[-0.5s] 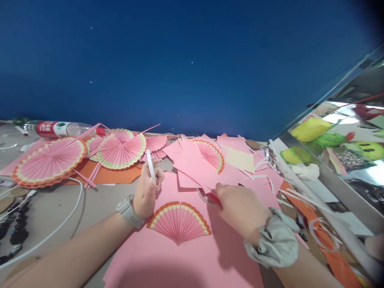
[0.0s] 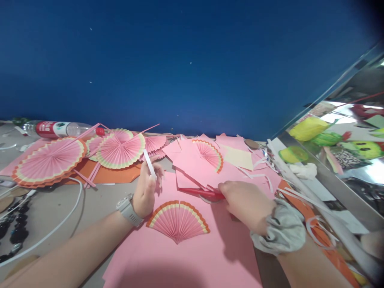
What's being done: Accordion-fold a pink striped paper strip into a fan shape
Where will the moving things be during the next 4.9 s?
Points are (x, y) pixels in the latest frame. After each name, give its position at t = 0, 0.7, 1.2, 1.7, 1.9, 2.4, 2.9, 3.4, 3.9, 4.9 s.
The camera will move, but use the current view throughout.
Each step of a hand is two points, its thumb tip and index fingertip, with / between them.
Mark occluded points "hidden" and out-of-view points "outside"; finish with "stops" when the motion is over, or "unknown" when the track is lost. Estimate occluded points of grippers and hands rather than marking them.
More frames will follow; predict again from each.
white double-sided tape roll: (150, 165) (166, 176) (152, 168) (164, 179) (166, 187) (201, 191) (198, 208) (203, 204) (201, 199) (198, 202)
long red folded strip: (226, 188) (260, 169) stops
left hand: (152, 173)/(158, 159) (162, 205)/(177, 174) (178, 203)/(161, 159) (127, 163)/(176, 162) (110, 162)/(181, 164) (166, 188)/(168, 172) (174, 191)/(164, 204) (166, 192)/(166, 200) (171, 195)/(165, 203) (171, 191)/(166, 199)

